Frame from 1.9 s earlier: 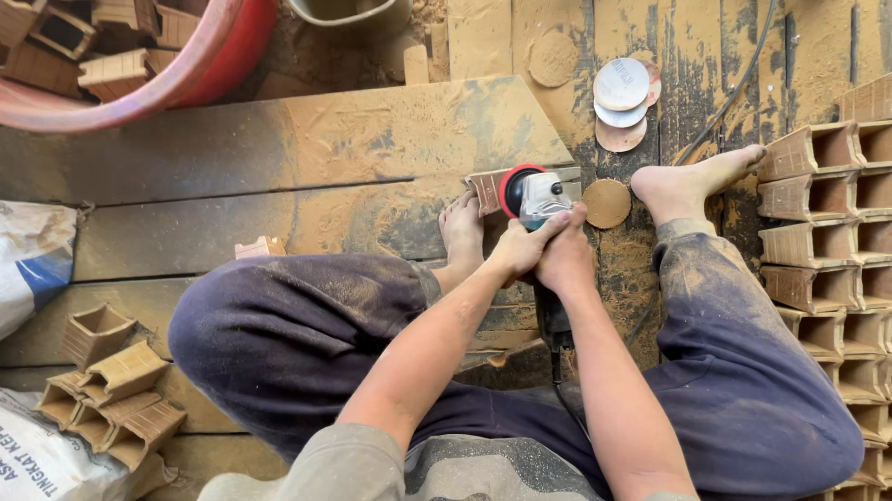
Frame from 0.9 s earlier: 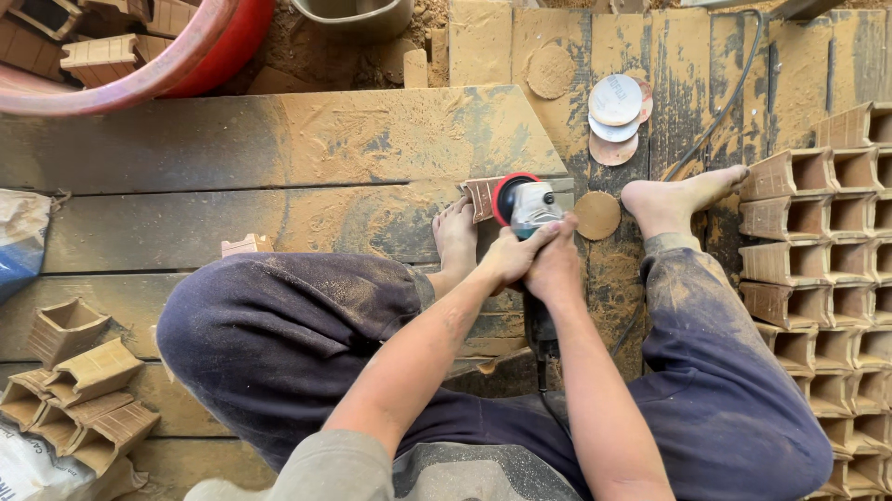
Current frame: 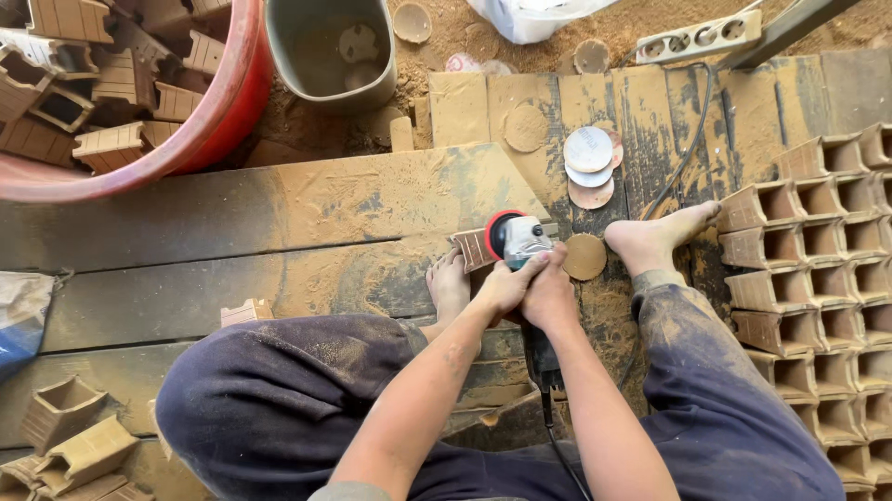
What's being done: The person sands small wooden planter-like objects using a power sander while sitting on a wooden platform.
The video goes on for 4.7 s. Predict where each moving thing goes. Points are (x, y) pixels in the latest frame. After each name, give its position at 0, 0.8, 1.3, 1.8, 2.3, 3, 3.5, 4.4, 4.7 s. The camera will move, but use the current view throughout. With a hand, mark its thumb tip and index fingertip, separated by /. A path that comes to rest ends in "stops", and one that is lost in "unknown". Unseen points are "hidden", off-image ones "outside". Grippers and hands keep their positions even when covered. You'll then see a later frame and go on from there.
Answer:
teal power sander with red pad: (527, 259) (580, 289) (566, 289) (496, 269) (503, 267) (525, 277) (505, 288) (515, 274) (522, 267)
small square wooden planter: (477, 248) (490, 243) (487, 254) (477, 256) (463, 259) stops
left hand: (558, 252)/(523, 267) (473, 262)/(478, 228) (474, 244)/(475, 234) (525, 244)/(476, 261) (526, 257)/(495, 271) (552, 274)/(515, 285) (541, 278)/(511, 289) (535, 270)/(506, 280) (540, 261)/(510, 271)
right hand: (526, 281)/(555, 249) (563, 295)/(616, 272) (547, 295)/(596, 265) (485, 294)/(519, 257) (498, 289)/(526, 256) (520, 302)/(552, 268) (504, 317)/(532, 278) (514, 305)/(545, 263) (519, 289)/(550, 254)

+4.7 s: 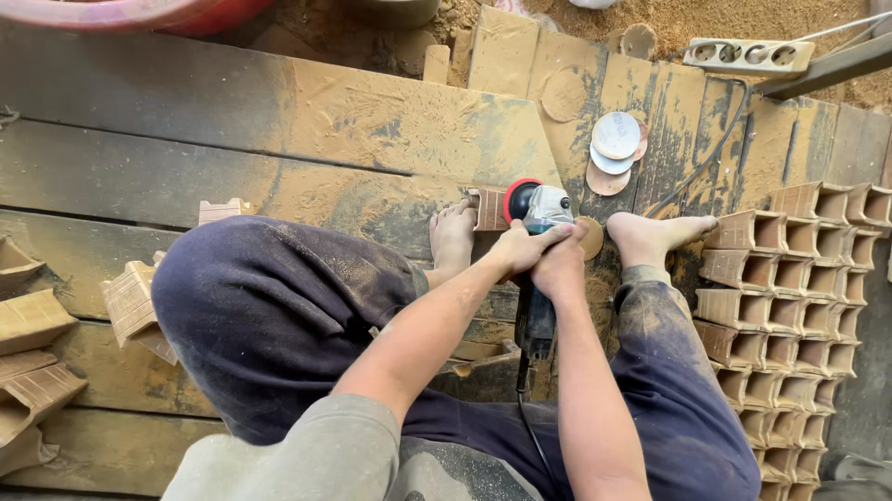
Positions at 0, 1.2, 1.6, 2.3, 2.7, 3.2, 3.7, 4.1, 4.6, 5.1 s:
teal power sander with red pad: (544, 230) (605, 279) (587, 269) (511, 217) (518, 216) (518, 226) (503, 230) (522, 237) (525, 241) (587, 271)
small square wooden planter: (492, 209) (534, 206) (515, 204) hidden hidden hidden (606, 217) (606, 217) (606, 217) (579, 232)
left hand: (569, 227)/(525, 231) (485, 221)/(512, 189) (492, 193)/(493, 185) (543, 206)/(493, 219) (554, 204)/(532, 220) (561, 226)/(530, 232) (536, 229)/(525, 235) (556, 237)/(537, 246) (561, 241)/(542, 245) (528, 240)/(524, 198)
right hand: (534, 250)/(574, 224) (587, 281)/(638, 274) (568, 274)/(620, 260) (502, 244)/(540, 208) (509, 249)/(545, 212) (503, 259)/(545, 225) (496, 259)/(533, 225) (513, 270)/(550, 239) (515, 277)/(551, 243) (569, 278)/(620, 270)

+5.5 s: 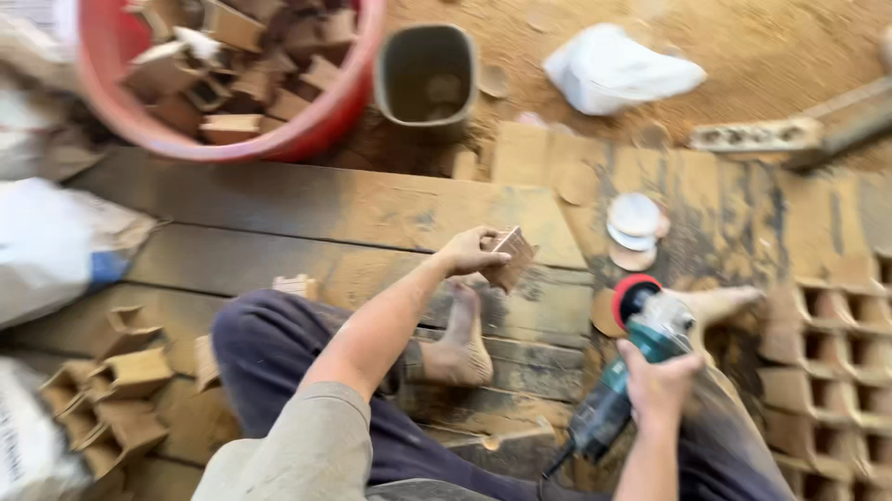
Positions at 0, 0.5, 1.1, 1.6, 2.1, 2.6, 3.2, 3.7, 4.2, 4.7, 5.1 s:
teal power sander with red pad: (644, 351) (628, 352) (635, 357) (683, 381) (834, 479) (825, 462) (734, 393) (634, 335) (615, 332) (548, 289) (514, 276)
small square wooden planter: (509, 259) (414, 253) (344, 235) (314, 235) stops
small square wooden planter: (799, 303) (799, 303) (799, 303) (799, 303) (848, 294) (791, 277) (494, 263) (494, 269) (501, 274) (494, 267) (494, 267)
left hand: (509, 259)/(499, 237) (415, 258)/(418, 228) (340, 217)/(338, 223) (351, 231)/(322, 201) (835, 308)/(873, 306) (779, 276)/(814, 264) (490, 241)/(487, 238) (484, 253)/(484, 249) (491, 256)/(487, 256) (529, 299)/(510, 299) (541, 265)/(511, 287)
right hand: (622, 341)/(683, 353) (611, 333)/(676, 346) (618, 338)/(680, 346) (659, 362)/(725, 379) (829, 445)/outside (823, 444)/(853, 476) (724, 384)/(768, 389) (614, 330)/(671, 330) (591, 330)/(669, 333) (522, 296)/(576, 275) (503, 297)/(538, 265)

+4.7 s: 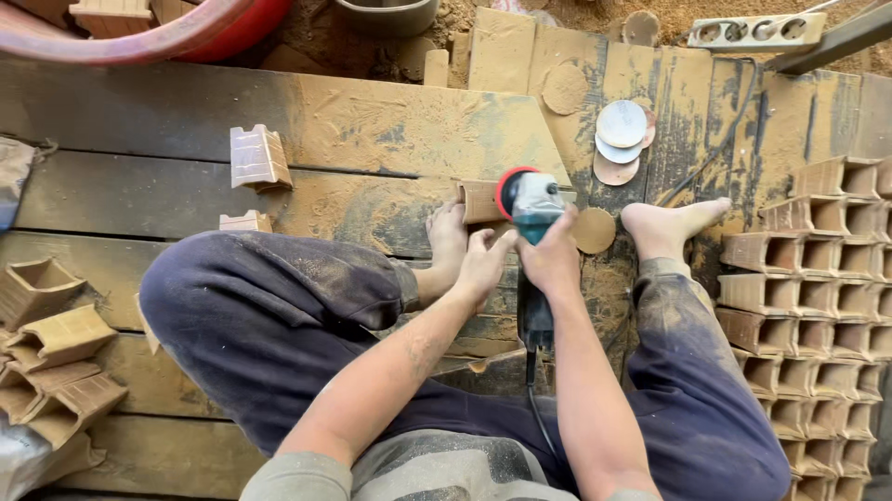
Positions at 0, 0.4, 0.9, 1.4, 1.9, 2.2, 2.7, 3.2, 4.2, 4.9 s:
teal power sander with red pad: (537, 223) (501, 211) (500, 211) (531, 220) (531, 229) (522, 226) (531, 234) (538, 232) (528, 218) (510, 239)
left hand: (515, 233)/(491, 232) (533, 199)/(494, 219) (537, 194)/(508, 214) (560, 217)/(530, 230) (556, 227)/(524, 240) (552, 224)/(537, 238) (562, 233)/(531, 243) (566, 234)/(535, 244) (569, 217)/(542, 233) (543, 237)/(525, 244)
right hand: (511, 233)/(565, 206) (492, 236)/(528, 198) (491, 239)/(526, 205) (525, 251)/(563, 215) (525, 260)/(561, 226) (509, 258)/(551, 223) (518, 260)/(558, 231) (524, 255)/(567, 230) (515, 241)/(558, 215) (497, 265)/(534, 233)

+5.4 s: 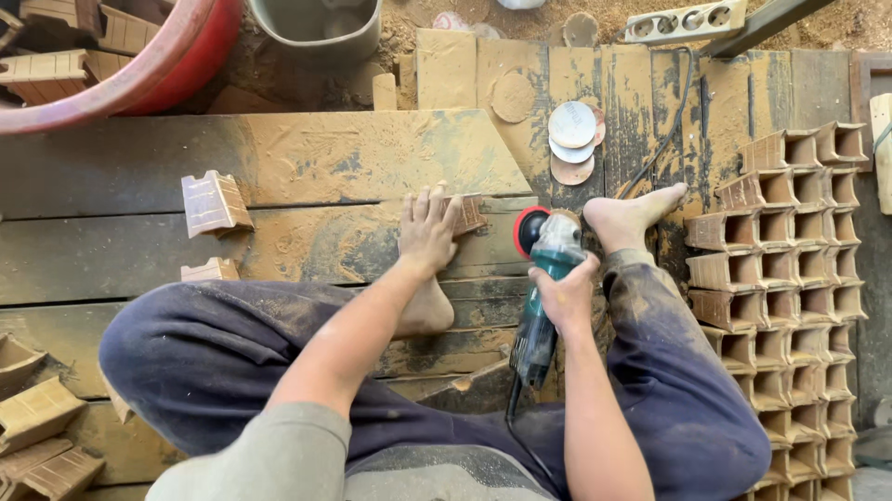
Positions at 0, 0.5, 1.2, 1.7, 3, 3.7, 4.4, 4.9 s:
teal power sander with red pad: (552, 264) (538, 254) (491, 227) (497, 234) (477, 249) (493, 225) (463, 228) (493, 255)
small square wooden planter: (466, 214) (458, 223) (440, 225) stops
left hand: (453, 244)/(456, 198) (448, 220)/(448, 206) (511, 223)/(480, 242) (529, 229)/(498, 246) (509, 240)/(493, 253) (523, 221)/(495, 238) (492, 214)/(486, 230) (508, 258)/(485, 268)
right hand: (533, 268)/(581, 252) (521, 264)/(569, 240) (485, 256)/(522, 217) (493, 259)/(527, 228) (476, 280)/(507, 243) (489, 252)/(523, 216) (463, 254)/(496, 214) (485, 283)/(519, 246)

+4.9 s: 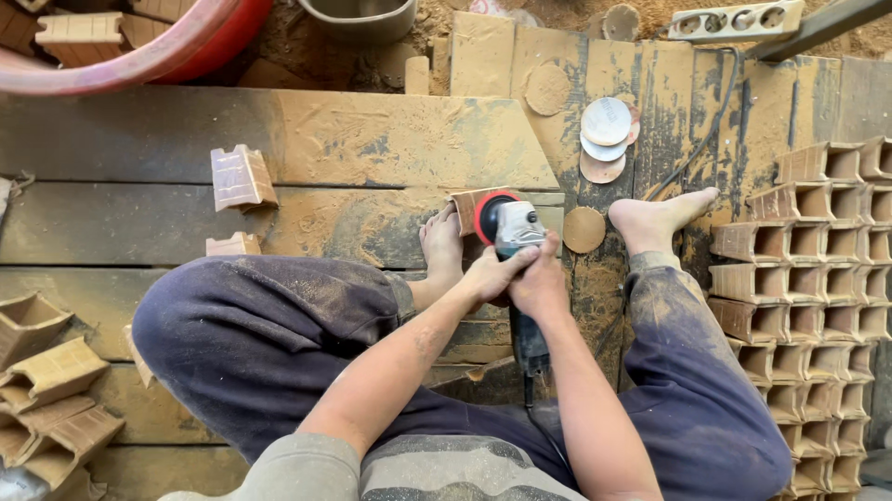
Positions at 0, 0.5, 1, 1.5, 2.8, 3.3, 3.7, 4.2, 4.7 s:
teal power sander with red pad: (519, 245) (572, 254) (515, 236) (521, 227) (514, 237) (501, 245) (521, 242) (511, 233) (508, 224)
small square wooden planter: (471, 209) (492, 209) (467, 217) stops
left hand: (536, 249)/(508, 257) (488, 224)/(486, 185) (483, 224)/(461, 228) (558, 221)/(517, 235) (546, 236)/(529, 247) (537, 245)/(525, 254) (550, 246)/(537, 256) (546, 235)/(533, 245) (539, 223)/(528, 238)
right hand: (510, 273)/(546, 238) (554, 262)/(606, 244) (498, 252)/(542, 219) (511, 256)/(553, 223) (505, 271)/(541, 237) (495, 277)/(528, 241) (513, 275)/(549, 244) (508, 266)/(540, 231) (502, 256)/(535, 219)

